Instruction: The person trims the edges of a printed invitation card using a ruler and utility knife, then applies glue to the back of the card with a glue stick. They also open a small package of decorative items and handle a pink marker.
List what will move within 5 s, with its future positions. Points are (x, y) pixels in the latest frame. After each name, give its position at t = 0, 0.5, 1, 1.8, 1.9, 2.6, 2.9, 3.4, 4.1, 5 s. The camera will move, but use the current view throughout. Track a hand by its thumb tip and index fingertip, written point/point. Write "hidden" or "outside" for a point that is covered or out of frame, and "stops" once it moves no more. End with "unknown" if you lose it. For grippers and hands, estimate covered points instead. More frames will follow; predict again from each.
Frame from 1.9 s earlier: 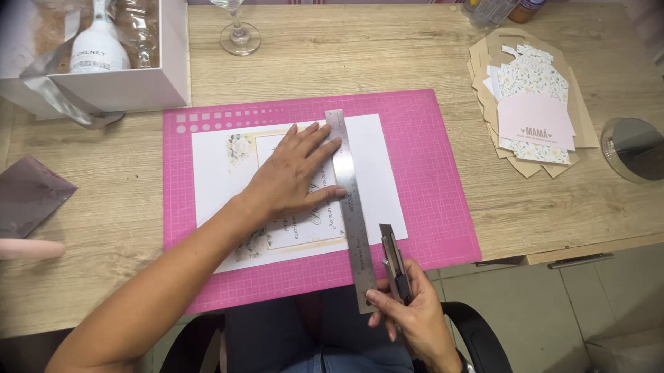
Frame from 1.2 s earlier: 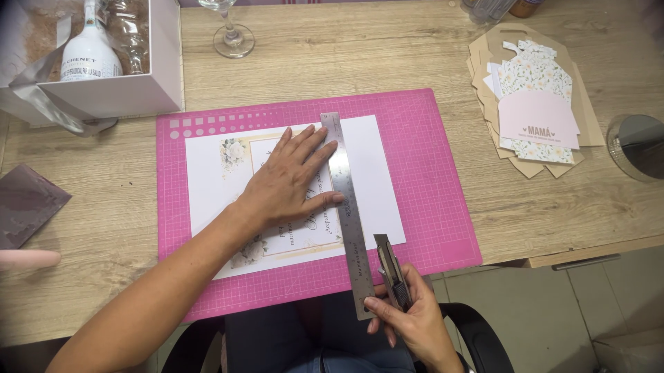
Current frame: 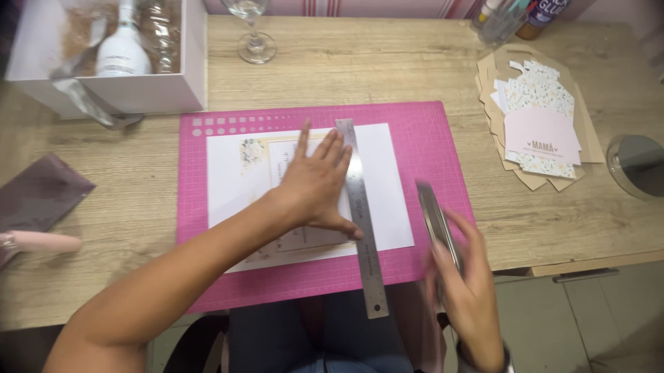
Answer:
printed floral invitation card: (306, 197) (306, 197) (306, 197) (306, 197) (306, 197) (297, 194) (304, 182) (290, 202) (291, 197) (291, 195)
metal ruler: (360, 214) (363, 217) (362, 219) (364, 218) (364, 218) (398, 193) (426, 183) (405, 160) (344, 215) (341, 211)
utility knife: (437, 233) (369, 153) (363, 162) (424, 307) (445, 309) (443, 281) (468, 276) (454, 251) (411, 279) (398, 280)
wide white paper strip: hidden hidden hidden (397, 192) (406, 197) (448, 192) stops
left hand: (364, 242)/(352, 146) (365, 241)/(352, 152) (367, 241)/(355, 153) (370, 246)/(374, 171) (390, 244)/(400, 187) (323, 163)/(304, 133) (294, 124)/(283, 108) (229, 248)/(234, 226) (318, 193)/(309, 150) (330, 180)/(324, 139)
right hand: (436, 244)/(444, 209) (367, 165)/(373, 136) (365, 180)/(367, 149) (423, 329)/(428, 282) (441, 327)/(441, 292) (403, 286)/(420, 287) (421, 280)/(443, 290) (411, 261)/(429, 267) (374, 299)/(386, 292) (364, 301)/(379, 296)

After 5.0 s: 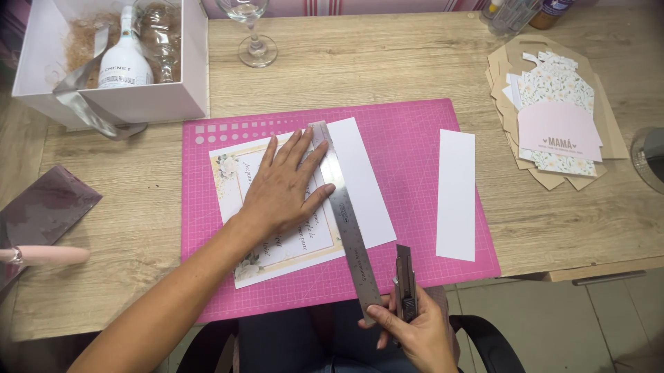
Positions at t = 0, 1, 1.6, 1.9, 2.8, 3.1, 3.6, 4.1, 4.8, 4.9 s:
utility knife: (406, 287) (401, 289) (405, 287) (405, 282) (336, 144) (346, 202) (415, 294) (418, 244) (402, 275) (407, 279)
wide white paper strip: hidden hidden hidden hidden hidden hidden (366, 184) (371, 186) (433, 185) (433, 185)
left hand: (334, 186)/(327, 143) (334, 186)/(325, 143) (347, 222)/(326, 144) (348, 227)/(327, 144) (350, 229)/(327, 147) (351, 228)/(326, 147) (354, 235)/(331, 145) (357, 153)/(351, 124) (382, 121)/(368, 83) (325, 132)/(303, 102)
right hand: (371, 310)/(386, 303) (374, 310)/(383, 302) (374, 309)/(386, 304) (379, 308)/(387, 288) (337, 159)/(336, 132) (350, 219)/(350, 185) (409, 319)/(419, 274) (396, 264)/(424, 224) (379, 299)/(391, 270) (375, 302)/(388, 291)

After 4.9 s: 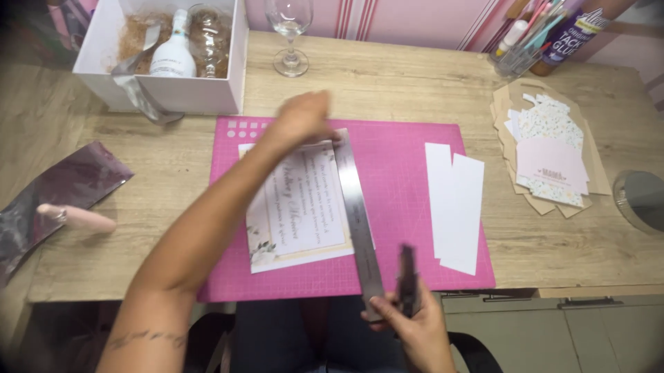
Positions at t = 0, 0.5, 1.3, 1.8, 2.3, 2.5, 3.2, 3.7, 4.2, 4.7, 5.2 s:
printed floral invitation card: (299, 205) (306, 196) (316, 201) stops
metal ruler: (357, 223) (409, 161) (371, 224) (368, 224) (368, 225) (368, 225) (368, 225) (368, 224) stops
utility knife: (407, 284) (456, 249) (423, 294) (418, 294) (419, 294) (419, 294) (416, 293) (416, 291) (406, 186) (371, 162) (394, 289)
left hand: (341, 142)/(325, 113) (309, 151)/(294, 142) (281, 179)/(254, 149) (368, 208)/(362, 152) (369, 206)/(364, 153) (368, 205)/(364, 153) (370, 219)/(363, 153) (371, 222)/(363, 153) (373, 229)/(359, 154) (369, 229)/(358, 153) (372, 234)/(363, 153)
right hand: (376, 302)/(388, 294) (410, 257)/(428, 260) (387, 307)/(401, 302) (383, 307)/(396, 300) (384, 308)/(395, 300) (384, 309)/(393, 301) (382, 307)/(394, 300) (383, 307)/(395, 299) (401, 194)/(410, 167) (370, 175)/(376, 149) (391, 322)/(400, 274)

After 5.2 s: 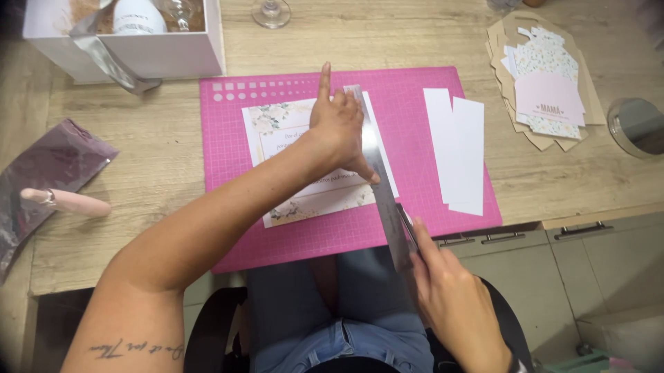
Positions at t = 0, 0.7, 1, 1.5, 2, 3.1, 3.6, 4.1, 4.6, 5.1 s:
printed floral invitation card: (313, 159) (313, 159) (313, 159) (313, 159) (316, 152) (361, 174) (328, 150) stops
metal ruler: (378, 176) (375, 178) (376, 178) (377, 181) (459, 122) (481, 112) (406, 159) (376, 178) stops
utility knife: (411, 234) (414, 204) (406, 187) (457, 219) (490, 222) (523, 213) (458, 231) (428, 240) stops
thin white paper strip: (381, 143) (381, 143) (381, 132) (437, 112) stops
left hand: (381, 185)/(362, 104) (380, 185)/(359, 97) (381, 186)/(368, 93) (394, 139)/(396, 129) (332, 107)/(317, 98) (383, 244)/(387, 228) (377, 200)/(374, 206) (377, 142)/(373, 97) (377, 144)/(372, 99) (377, 145)/(368, 101)
right hand: (411, 265)/(416, 219) (411, 227)/(417, 187) (405, 212)/(412, 175) (435, 235)/(449, 237) (445, 232)/(463, 232) (473, 218)/(491, 222) (418, 242)/(437, 244) (393, 251)/(410, 251) stops

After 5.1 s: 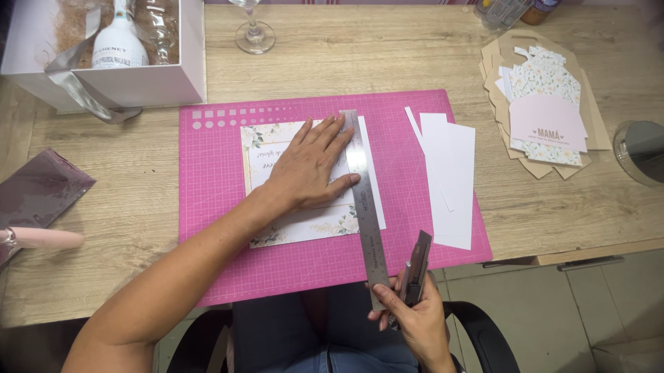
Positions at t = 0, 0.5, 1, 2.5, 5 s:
metal ruler: (365, 207) (366, 206) (364, 213) (340, 221) (340, 221)
utility knife: (414, 275) (413, 272) (386, 158) (439, 265) (416, 200)
left hand: (359, 177)/(353, 129) (365, 194)/(355, 127) (369, 211)/(354, 132) (418, 216)/(433, 183) unknown
right hand: (378, 287)/(395, 283) (380, 285)/(395, 285) (382, 170)/(390, 138) (434, 280)/(444, 247) (423, 202)/(431, 194)

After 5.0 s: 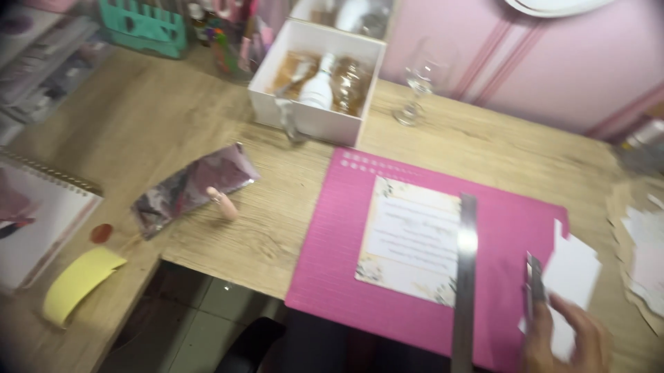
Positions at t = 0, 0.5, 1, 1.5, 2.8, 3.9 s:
printed floral invitation card: (412, 240) (412, 240) (408, 236) (402, 255) (378, 213) (390, 207)
metal ruler: (465, 285) (465, 285) (503, 284) (499, 297) stops
utility knife: (533, 295) (547, 307) stops
pink corner punch: hidden (445, 296) (480, 291) (519, 278) (494, 278) (490, 278)
right hand: (535, 300)/(547, 295) (438, 297)/(455, 267) (484, 289)/(503, 277) (550, 283)/(537, 273) (528, 286)/(499, 262) (521, 289)/(500, 261)

